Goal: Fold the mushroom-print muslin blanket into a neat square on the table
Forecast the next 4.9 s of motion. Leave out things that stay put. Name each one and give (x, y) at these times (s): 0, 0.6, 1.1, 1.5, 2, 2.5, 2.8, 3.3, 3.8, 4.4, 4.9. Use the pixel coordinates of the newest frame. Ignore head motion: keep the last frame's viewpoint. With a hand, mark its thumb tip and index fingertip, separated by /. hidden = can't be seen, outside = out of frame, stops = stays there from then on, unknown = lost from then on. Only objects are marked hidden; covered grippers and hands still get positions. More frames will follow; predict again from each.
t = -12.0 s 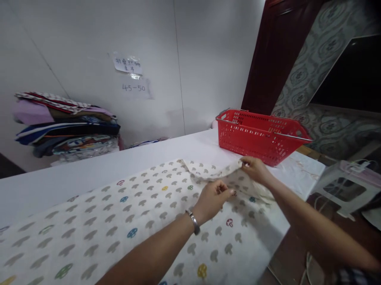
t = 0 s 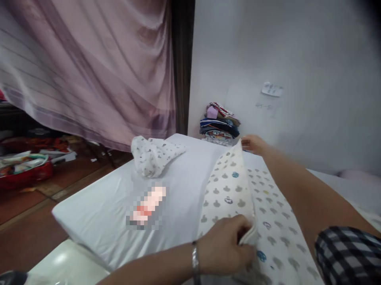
white mushroom-print muslin blanket: (253, 210) (305, 226) (303, 228) (298, 225) (328, 245) (340, 243) (322, 235) (250, 205) (245, 203) (244, 199) (240, 197)
left hand: (249, 252)/(249, 241) outside unknown
right hand: (241, 139)/(241, 139) (309, 170)/(310, 167) (317, 181)/(315, 177) (313, 189)/(314, 182) (362, 254)/(347, 243) outside/(268, 253) (276, 277)/(266, 253) (208, 230)/(202, 225) (205, 266)/(200, 252) outside outside

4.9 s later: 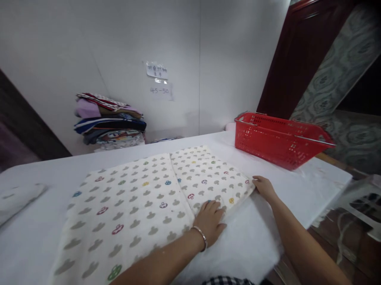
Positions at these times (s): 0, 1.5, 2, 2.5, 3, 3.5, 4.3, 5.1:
white mushroom-print muslin blanket: (155, 199) (162, 200) (162, 200) (163, 199) (164, 201) (166, 200) (171, 200) (165, 199)
left hand: (226, 227)/(226, 212) (211, 208)/(212, 201) (211, 206)/(212, 203) (214, 212)/(212, 201) (217, 214)/(213, 201) (217, 214)/(212, 199) (216, 215)/(212, 200) (210, 211)/(206, 204)
right hand: (254, 181)/(252, 178) (205, 147)/(206, 143) (199, 146)/(199, 143) (192, 154)/(193, 149) (200, 158)/(200, 152) (211, 162)/(211, 157) (243, 183)/(237, 180) (179, 168)/(179, 166)

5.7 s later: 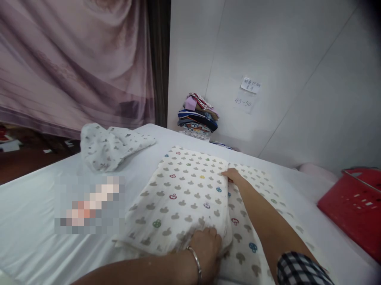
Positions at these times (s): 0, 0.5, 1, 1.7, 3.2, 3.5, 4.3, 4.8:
white mushroom-print muslin blanket: (210, 198) (211, 198) (211, 200) (214, 204) (216, 206) stops
left hand: (218, 264)/(218, 247) (213, 257)/(216, 248) (223, 266)/(215, 250) (227, 254)/(222, 258) (224, 255)/(226, 254) (222, 248)/(224, 248) (223, 258)/(223, 259) outside/(230, 265)
right hand: (220, 173)/(224, 173) (222, 173)/(224, 172) (226, 191)/(231, 181) (235, 248)/(233, 220) (236, 246)/(236, 222) (232, 244)/(232, 237) (235, 269)/(233, 278) (234, 272)/(236, 269)

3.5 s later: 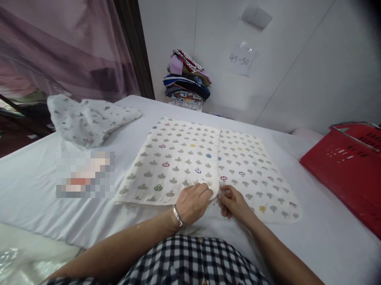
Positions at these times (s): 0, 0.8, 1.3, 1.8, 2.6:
left hand: (208, 197)/(210, 197) (210, 204)/(210, 205) (217, 219)/(215, 208) (213, 211)/(213, 211) (212, 213)/(212, 212)
right hand: (218, 194)/(219, 190) (218, 210)/(217, 215) (218, 211)/(219, 209) (225, 190)/(226, 194) (215, 177)/(218, 178)

